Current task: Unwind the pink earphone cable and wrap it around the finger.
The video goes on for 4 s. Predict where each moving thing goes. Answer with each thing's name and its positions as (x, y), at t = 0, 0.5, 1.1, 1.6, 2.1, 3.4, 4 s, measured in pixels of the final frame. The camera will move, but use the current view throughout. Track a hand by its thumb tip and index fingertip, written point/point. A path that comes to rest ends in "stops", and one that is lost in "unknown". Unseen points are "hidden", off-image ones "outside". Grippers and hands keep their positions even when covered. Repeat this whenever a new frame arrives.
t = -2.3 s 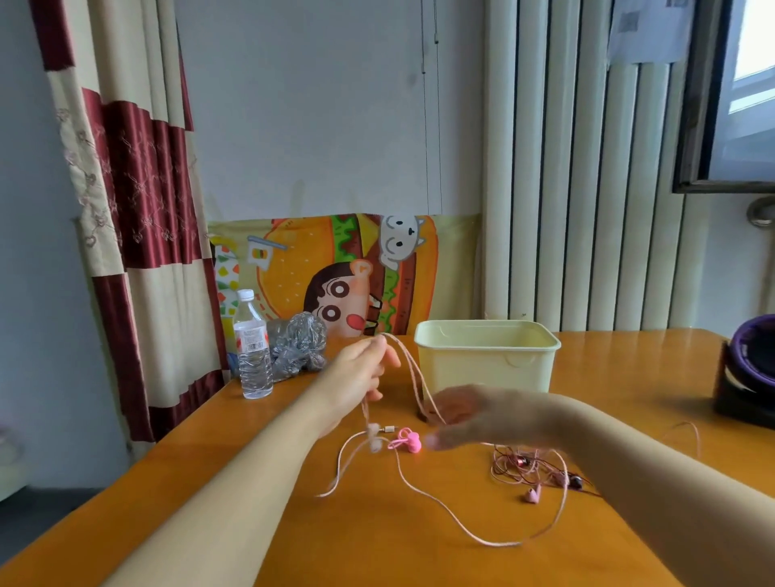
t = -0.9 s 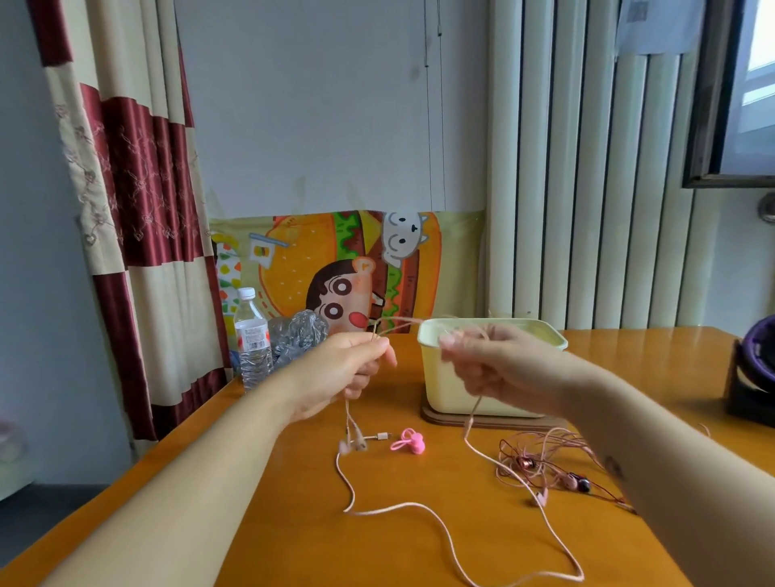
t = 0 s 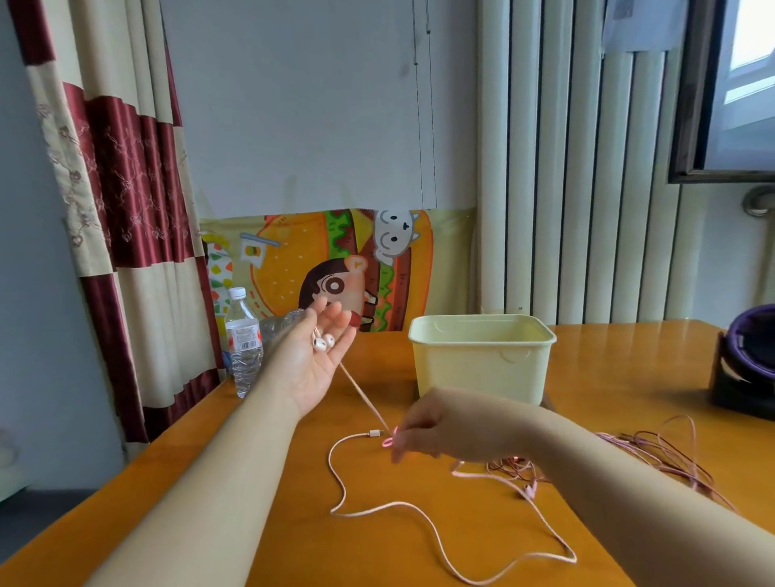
pale pink earphones: (381, 430) (409, 375) (409, 368) (417, 374) (432, 383) (438, 401) (398, 354)
left hand: (316, 306)/(332, 297) (409, 346)/(431, 371) (407, 338)/(426, 341) (420, 349)/(437, 337) (433, 348)/(458, 368) (445, 362)/(472, 379) (389, 319)/(412, 306)
right hand: (385, 435)/(385, 451) (412, 286)/(407, 316) (422, 268)/(414, 302) (431, 254)/(422, 289) (427, 251)/(422, 287) (436, 336)/(433, 344) (413, 398)/(410, 421)

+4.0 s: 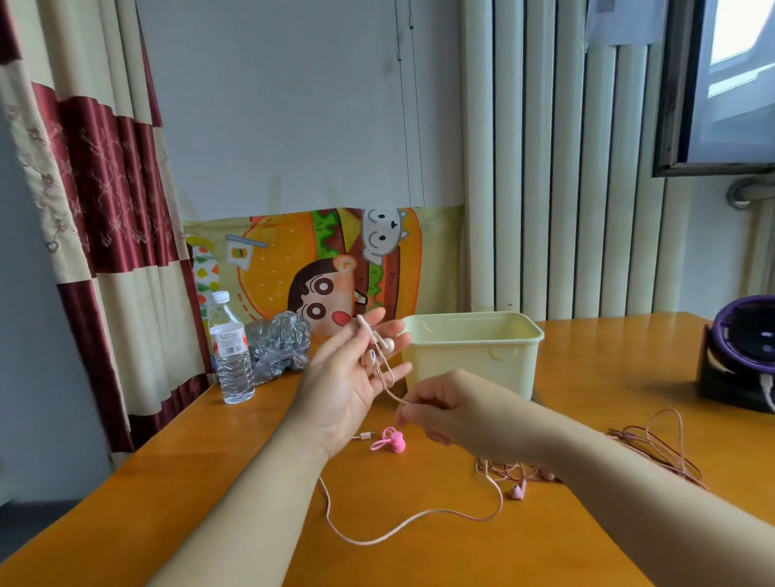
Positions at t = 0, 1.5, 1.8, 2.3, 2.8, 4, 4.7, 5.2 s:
pale pink earphones: (379, 358) (411, 399) (429, 387) (399, 380) (425, 374) (418, 421) (435, 404) (435, 387)
left hand: (370, 322)/(393, 308) (413, 354)/(445, 382) (432, 340)/(478, 363) (391, 339)/(428, 355) (411, 324)/(461, 327) (442, 372)/(464, 424) (433, 374)/(440, 378) (428, 391)/(430, 363)
right hand: (395, 403)/(392, 427) (416, 326)/(435, 362) (416, 326)/(432, 367) (412, 368)/(425, 397) (408, 335)/(415, 378) (424, 409)/(417, 391) (430, 376)/(411, 372) (434, 363)/(417, 362)

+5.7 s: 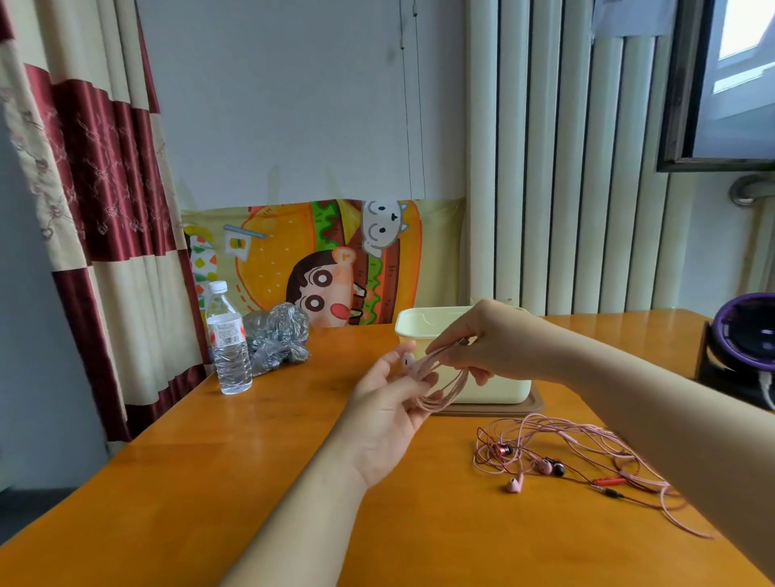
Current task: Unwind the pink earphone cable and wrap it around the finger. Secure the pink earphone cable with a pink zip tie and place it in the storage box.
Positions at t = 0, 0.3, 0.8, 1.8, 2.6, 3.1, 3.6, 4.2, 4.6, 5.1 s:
pale pink earphones: (438, 378) (438, 386) (417, 427) (420, 401) (423, 430) (400, 354) (362, 394) (386, 411) (396, 417) (397, 415)
pink cable tie: (392, 436) (392, 436) (392, 436) (392, 436) (392, 436) (392, 436) (392, 436) (403, 427) (409, 427) (426, 403)
left hand: (437, 382)/(425, 340) (409, 373)/(413, 366) (442, 425)/(468, 418) (431, 404)/(440, 426) (424, 412)/(450, 431) (393, 362)/(390, 372) (362, 397)/(375, 415) (390, 410)/(399, 434) (396, 416)/(398, 440) (395, 417)/(400, 437)
right hand: (439, 350)/(421, 352) (435, 360)/(417, 363) (403, 393)/(382, 399) (428, 389)/(406, 392) (417, 409)/(413, 407) (386, 362)/(386, 362) (389, 418)/(384, 399) (396, 429)/(405, 430) (408, 432)/(408, 432) (423, 410)/(419, 413)

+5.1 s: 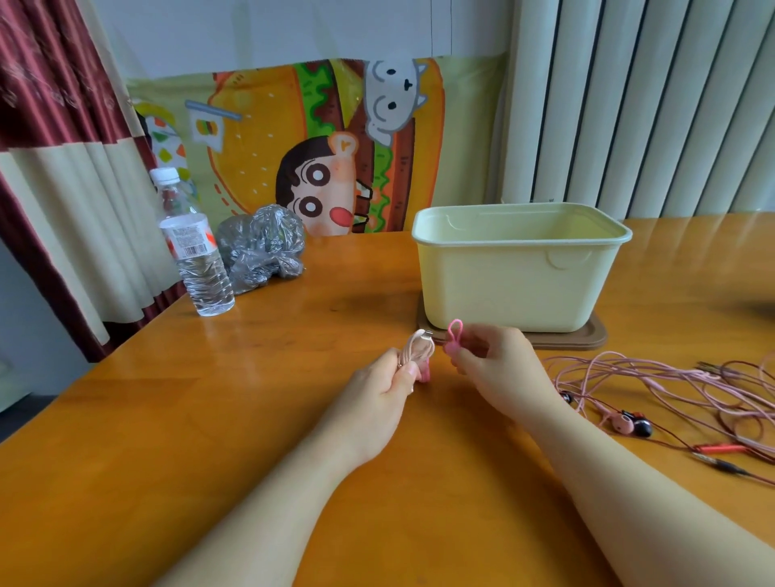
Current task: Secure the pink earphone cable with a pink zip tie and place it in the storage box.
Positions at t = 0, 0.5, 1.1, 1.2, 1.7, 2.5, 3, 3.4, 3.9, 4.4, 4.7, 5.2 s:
pale pink earphones: (417, 353) (394, 332) (361, 325) (351, 325) (424, 385) (380, 347) (450, 385) (460, 422) (392, 332) (400, 346) (393, 359) (397, 362)
pink cable tie: (454, 335) (433, 330) (410, 321) (402, 325) (409, 317) (393, 344) (437, 379) (447, 398) (381, 345) (401, 345) (390, 360) (395, 365)
left hand: (415, 356)/(421, 382) (397, 332)/(424, 349) (368, 316)/(388, 333) (362, 314)/(379, 328) (432, 372)/(447, 398) (387, 327)/(418, 328) (446, 369)/(457, 415) (457, 400)/(454, 417) (387, 329)/(401, 330) (399, 321)/(423, 332) (396, 350)/(418, 344) (412, 353)/(426, 347)
right hand: (452, 344)/(446, 348) (419, 342)/(412, 340) (424, 350)/(431, 338) (439, 334)/(432, 330) (435, 311)/(418, 311) (416, 352)/(410, 363) (451, 381)/(448, 384) (438, 380)/(439, 377) (386, 360)/(376, 355) (412, 348)/(407, 346) (402, 357)/(394, 351) (406, 363)/(398, 357)

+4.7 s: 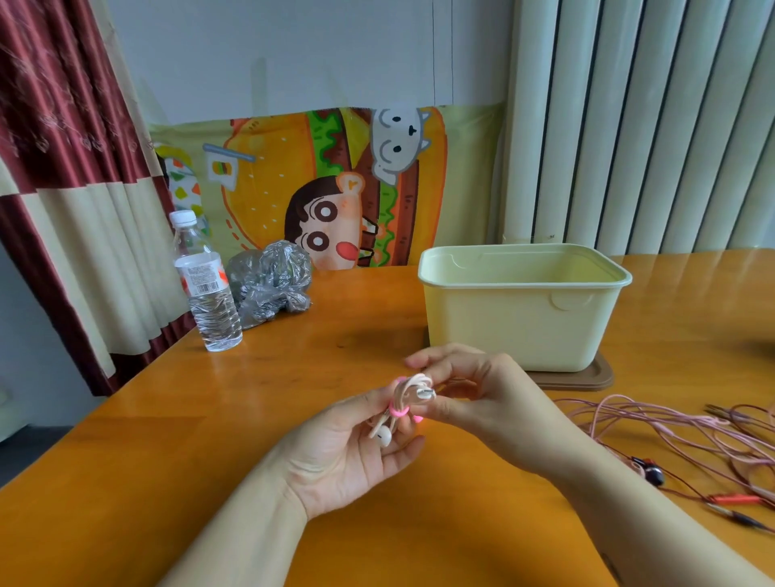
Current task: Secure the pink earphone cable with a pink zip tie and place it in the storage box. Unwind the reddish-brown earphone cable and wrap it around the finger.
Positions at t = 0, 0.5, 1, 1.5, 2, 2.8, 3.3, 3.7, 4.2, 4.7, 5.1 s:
pale pink earphones: (402, 405) (406, 407) (406, 429) (404, 400) (407, 385) (411, 390) (413, 389) (416, 389) (493, 228) hidden hidden
pink cable tie: (400, 408) (403, 412) (402, 421) (405, 410) (419, 381) (421, 383) (425, 382) (431, 386) (499, 232) hidden hidden
left hand: (406, 400)/(425, 389) (421, 401)/(433, 391) (414, 412)/(405, 412) (408, 386)/(419, 402) (419, 386)/(427, 374) (424, 388)/(424, 360) (420, 393)/(414, 356) (424, 397)/(420, 358) (441, 423)/(450, 399) (438, 433)/(451, 409) (515, 434)/(542, 409)
right hand: (411, 404)/(402, 397) (414, 409)/(406, 402) (415, 417)/(406, 415) (410, 404)/(412, 404) (422, 387)/(421, 396) (422, 384)/(411, 383) (420, 389)/(408, 376) (429, 396)/(418, 386) (501, 225)/(497, 216) (531, 312)/(514, 310) (631, 454)/(599, 444)

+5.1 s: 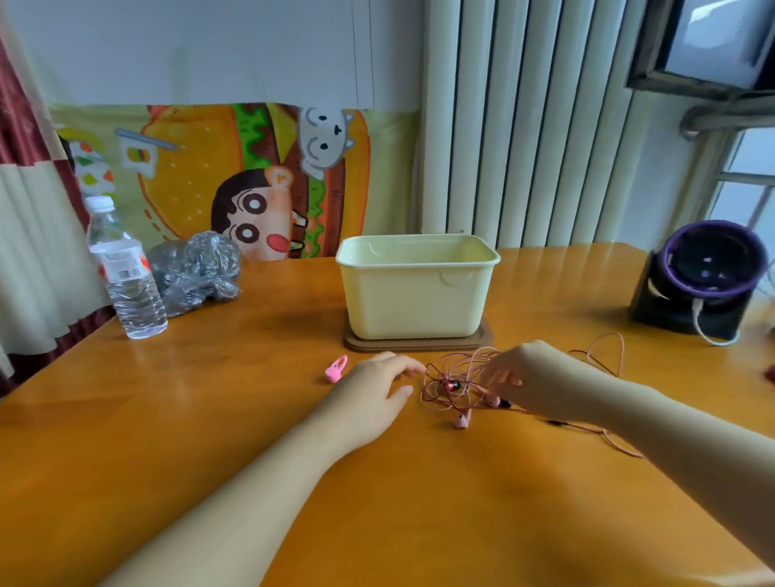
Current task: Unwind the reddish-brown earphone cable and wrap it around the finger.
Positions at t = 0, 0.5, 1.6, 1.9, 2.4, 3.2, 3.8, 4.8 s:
reddish-brown earphones: (466, 390) (483, 350) (424, 246) (485, 307) (447, 333) (286, 354) (361, 356) (346, 268)
darker pink earphones: (472, 381) (472, 381) (472, 381) (472, 381) (472, 381) (510, 384) (521, 396) (521, 396)
left hand: (409, 378)/(430, 358) (444, 312)/(449, 316) (246, 173)/(269, 151) (441, 245)/(441, 256) (445, 240)/(469, 275) (290, 241)/(307, 274) (330, 282)/(357, 267) (263, 256)/(284, 283)
right hand: (489, 384)/(470, 381) (483, 397)/(469, 338) (529, 283)/(514, 355) (513, 178)/(495, 265) (487, 336)/(459, 300) (525, 341)/(521, 325) (440, 227)/(426, 235) (518, 227)/(524, 232)

